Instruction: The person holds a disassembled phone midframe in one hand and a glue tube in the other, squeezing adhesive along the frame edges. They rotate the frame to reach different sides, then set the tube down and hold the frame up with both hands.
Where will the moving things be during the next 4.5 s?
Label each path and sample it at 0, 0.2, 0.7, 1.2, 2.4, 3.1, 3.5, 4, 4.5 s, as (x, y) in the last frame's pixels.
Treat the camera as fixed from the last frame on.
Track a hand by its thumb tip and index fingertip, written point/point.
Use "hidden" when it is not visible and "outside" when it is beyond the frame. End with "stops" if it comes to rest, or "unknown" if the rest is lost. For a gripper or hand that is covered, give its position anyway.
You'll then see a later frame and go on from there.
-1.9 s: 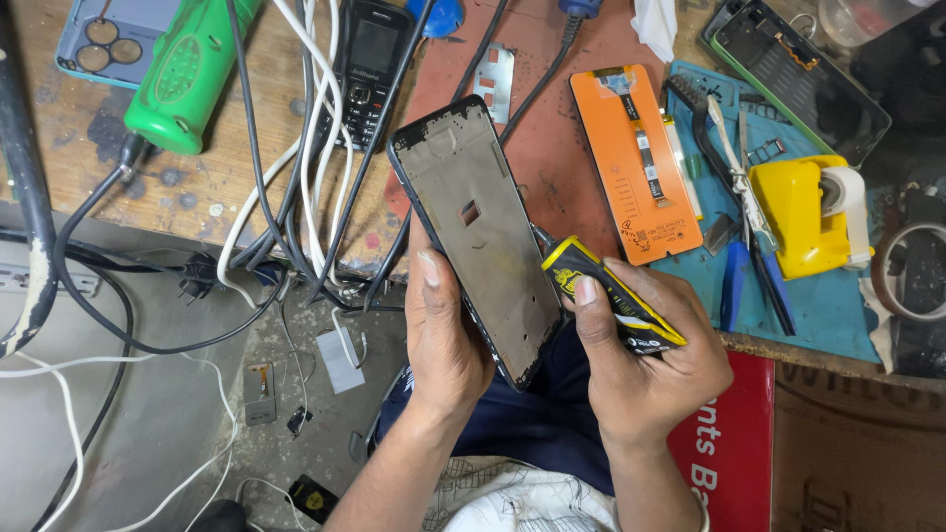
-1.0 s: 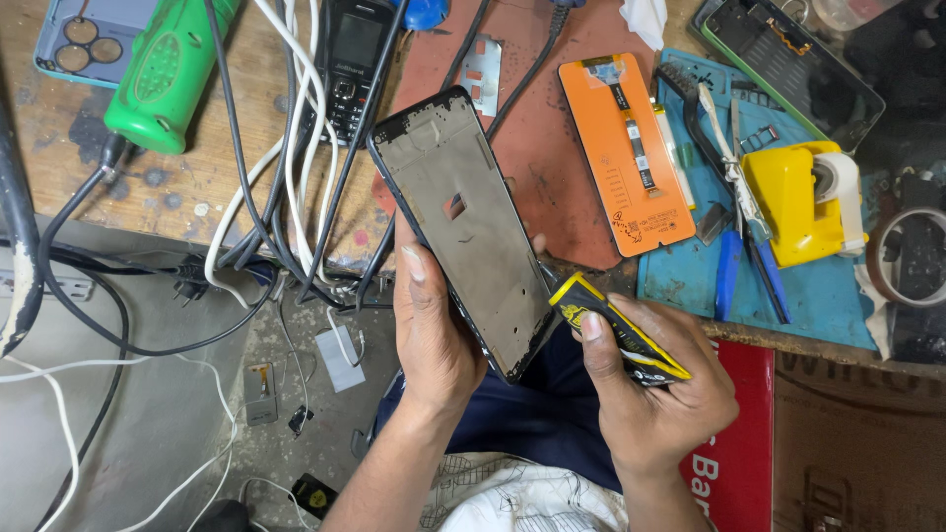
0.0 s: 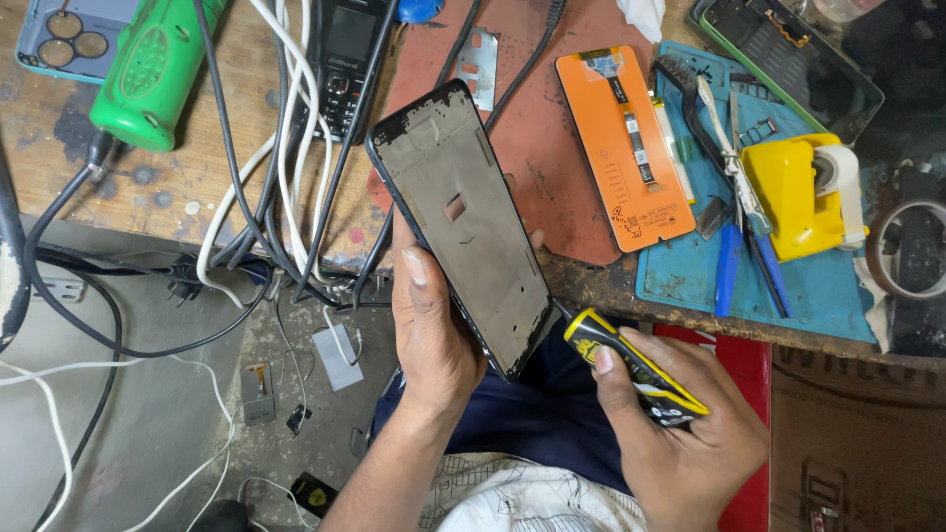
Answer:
silver phone midframe with black rim: (463, 228) (431, 243) (440, 342) (438, 319) (444, 321) (450, 322) stops
black and yellow glue tube: (633, 369) (709, 372) (600, 223) (570, 213) (572, 216) (578, 226) (587, 232) (614, 234) (598, 232)
left hand: (406, 261)/(418, 172) (401, 330)/(391, 231) (489, 397)/(375, 307) (497, 379)/(351, 321) (511, 390)/(363, 329) (521, 383)/(372, 336) (521, 384)/(374, 337) stops
right hand: (609, 365)/(639, 336) (681, 357)/(695, 331) (571, 226)/(598, 199) (534, 210)/(560, 190) (538, 215)/(564, 194) (543, 222)/(575, 200) (550, 226)/(582, 208) (576, 225)/(602, 212) (564, 223)/(591, 208)

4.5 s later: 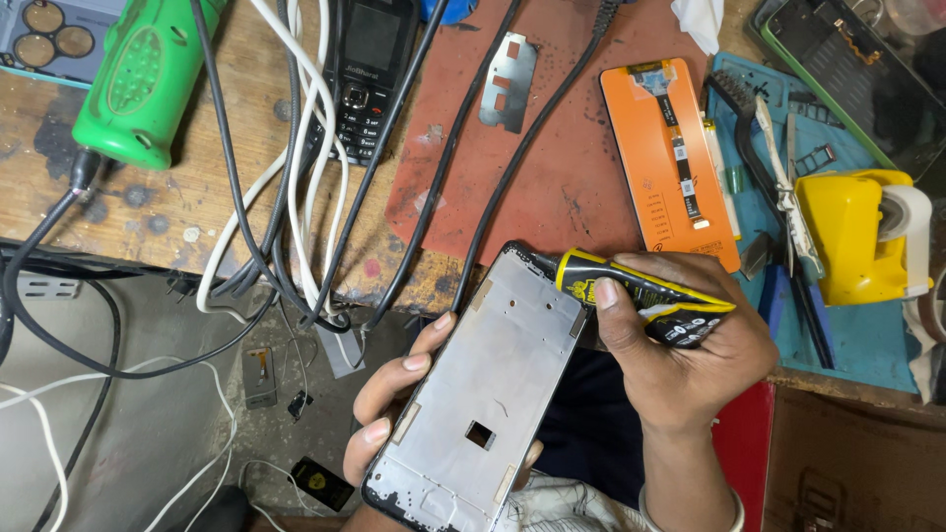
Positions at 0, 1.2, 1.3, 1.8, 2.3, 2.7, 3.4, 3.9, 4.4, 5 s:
silver phone midframe with black rim: (477, 392) (514, 364) (517, 363) (527, 363) (490, 367) (452, 383) (495, 431) (493, 375) stops
black and yellow glue tube: (641, 294) (703, 419) (700, 414) (705, 381) (745, 364) (714, 377) (650, 365) (642, 323) (624, 319) (616, 321)
left hand: (545, 458)/(394, 422) (548, 428)/(412, 391) (548, 442)/(412, 379) (482, 398)/(527, 328) (411, 376)/(512, 334) (366, 387)/(490, 341) (385, 463)/(541, 393) (438, 400)/(496, 360) (446, 403)/(493, 355) (448, 407)/(501, 358)
right hand: (603, 281)/(634, 264) (750, 428)/(696, 396) (744, 417)/(694, 385) (754, 383)/(690, 355) (774, 386)/(727, 347) (673, 387)/(710, 356) (659, 364)/(651, 344) (614, 310)/(648, 288) (594, 306)/(622, 292) (589, 308)/(620, 291)

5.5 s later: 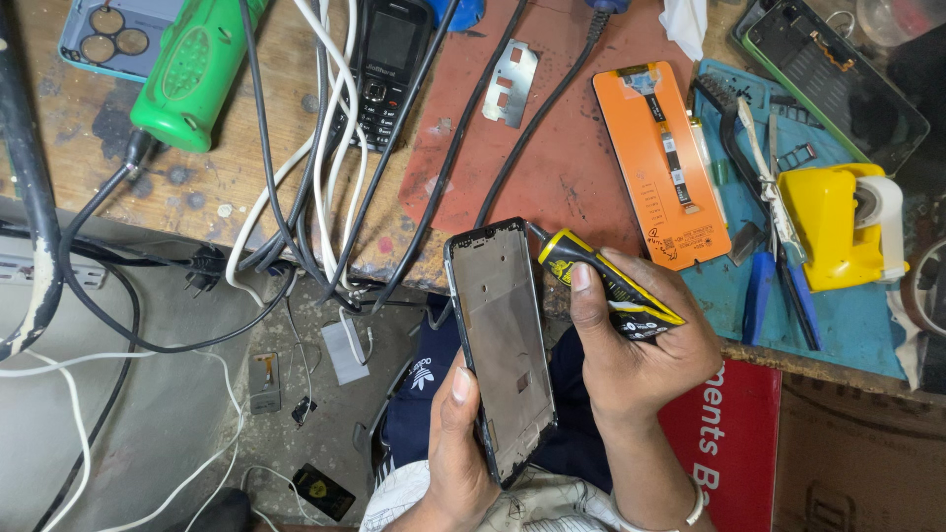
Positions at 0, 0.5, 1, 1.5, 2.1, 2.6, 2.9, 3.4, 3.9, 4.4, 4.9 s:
silver phone midframe with black rim: (501, 349) (504, 352) (494, 333) (491, 326) (492, 326) (492, 327) (499, 340) (505, 348) (500, 335) (489, 331) (489, 332)
black and yellow glue tube: (609, 284) (605, 287) (660, 270) (660, 270) (660, 274) (658, 280) (697, 242) (649, 246) (672, 276) (661, 285) (653, 283)
left hand: (459, 369)/(504, 325) (462, 372)/(511, 325) (437, 337)/(507, 330) (432, 325)/(504, 319) (433, 327)/(503, 320) (431, 326)/(503, 319) (432, 347)/(508, 335) (434, 359)/(511, 343) (435, 350)/(507, 325) (429, 335)/(498, 319) (428, 338)/(499, 320)
right hand: (582, 271)/(609, 258) (580, 274)/(609, 259) (630, 256)/(646, 239) (634, 254)/(653, 240) (632, 261)/(649, 252) (635, 267)/(651, 260) (753, 258)/(724, 230) (708, 284)/(693, 239) (715, 306)/(717, 267) (650, 268)/(672, 263) (639, 270)/(663, 262)

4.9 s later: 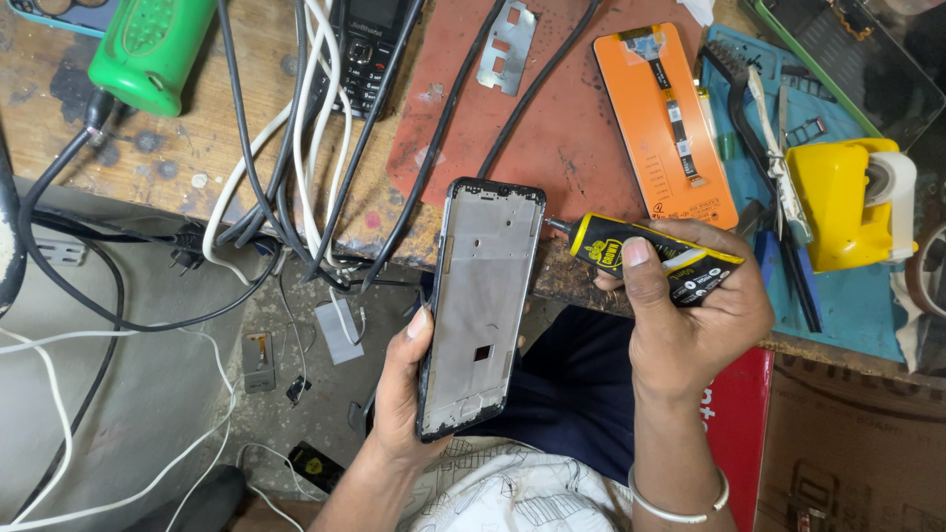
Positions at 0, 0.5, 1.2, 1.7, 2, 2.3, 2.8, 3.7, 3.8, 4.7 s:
silver phone midframe with black rim: (480, 309) (482, 307) (481, 308) (481, 306) (480, 307) (480, 306) (480, 307) (479, 306) (479, 306) (491, 331)
black and yellow glue tube: (652, 259) (650, 264) (649, 272) (647, 277) (645, 283) (643, 286) (641, 293) (638, 303) (638, 303) (651, 261)
left hand: (417, 315)/(491, 298) (417, 315)/(491, 292) (418, 316)/(491, 298) (417, 315)/(490, 297) (415, 313)/(484, 298) (415, 314)/(489, 297) (415, 314)/(493, 300) (412, 314)/(491, 297) (412, 313)/(492, 298) (426, 372)/(499, 316)
right hand: (637, 244)/(663, 236) (635, 250)/(661, 241) (629, 258)/(656, 252) (630, 261)/(657, 257) (628, 268)/(656, 261) (626, 272)/(654, 266) (623, 282)/(653, 272) (618, 288)/(647, 281) (618, 288)/(646, 281) (726, 303)/(703, 266)

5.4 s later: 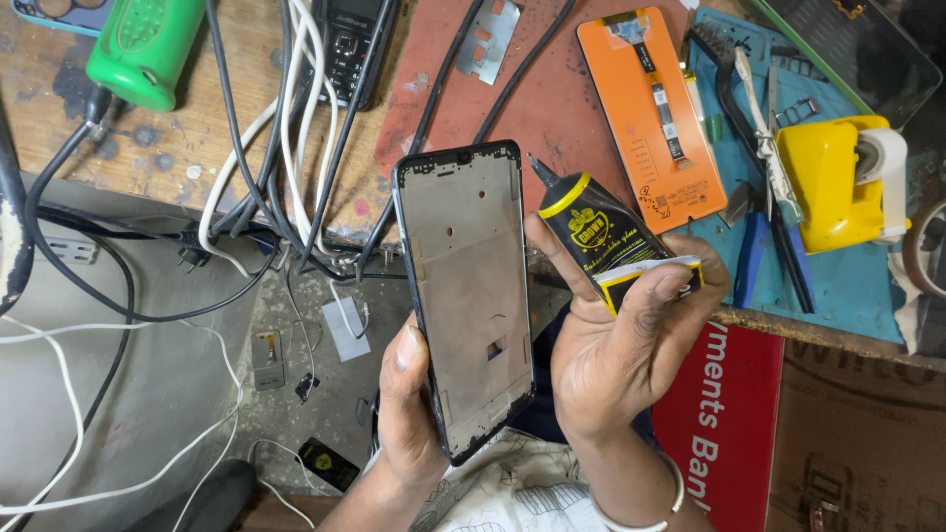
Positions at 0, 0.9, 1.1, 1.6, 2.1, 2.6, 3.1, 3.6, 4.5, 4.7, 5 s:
silver phone midframe with black rim: (467, 300) (442, 260) (449, 253) (456, 249) stops
black and yellow glue tube: (606, 241) (670, 251) (650, 263) (630, 266) (631, 276) (628, 286) (627, 297) (626, 303) (621, 316) (620, 320) (617, 327)
left hand: (404, 338)/(471, 293) (373, 278)/(464, 238) (377, 265)/(467, 224) (382, 264)/(462, 241) (383, 266)/(459, 237) (382, 263)/(455, 237) (384, 264)/(458, 236) (384, 265)/(457, 234) (386, 263)/(464, 226) stops
right hand: (683, 281)/(662, 247) (680, 268)/(699, 238) (627, 257)/(651, 236) (608, 260)/(626, 243) (605, 269)/(622, 255) (600, 275)/(620, 263) (602, 283)/(623, 267) (600, 293)/(617, 270) (599, 307)/(615, 281) (596, 309)/(615, 283) (599, 321)/(611, 301)

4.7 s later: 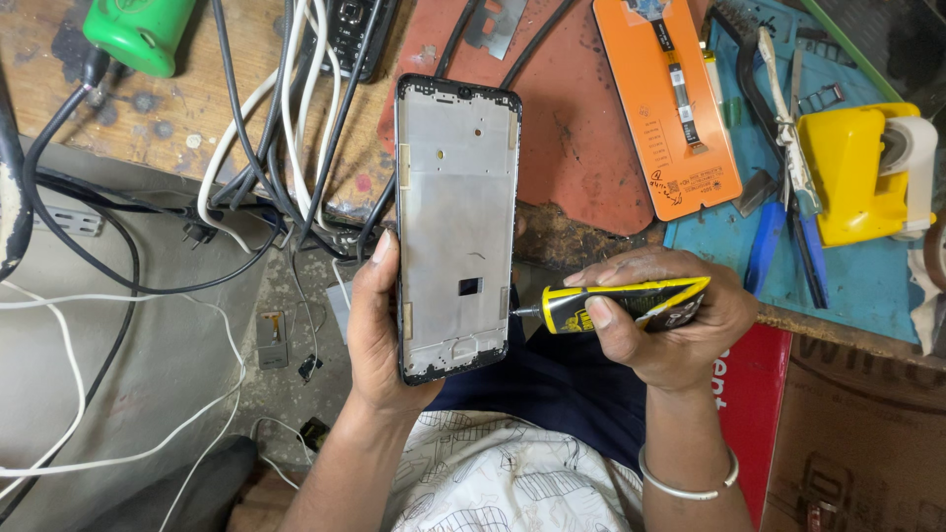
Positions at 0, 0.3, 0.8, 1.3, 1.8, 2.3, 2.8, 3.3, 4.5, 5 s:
black and yellow glue tube: (622, 306) (619, 313) (671, 344) (655, 286) (638, 284) (639, 284) (661, 254) (638, 264) (637, 269) (637, 284)
left hand: (383, 240)/(463, 204) (382, 239)/(464, 207) (370, 237)/(454, 199) (382, 243)/(464, 207) (383, 245)/(454, 222) (382, 245)/(455, 224) (382, 242)/(468, 219) (383, 246)/(462, 227) (386, 247)/(459, 230) (383, 243)/(455, 221)
right hand: (597, 294)/(618, 269) (601, 307)/(614, 288) (664, 343)/(669, 320) (630, 276)/(651, 267) (609, 273)/(634, 261) (611, 271)/(634, 261) (636, 248)/(665, 239) (612, 256)/(643, 247) (611, 261)/(642, 252) (609, 273)/(634, 265)

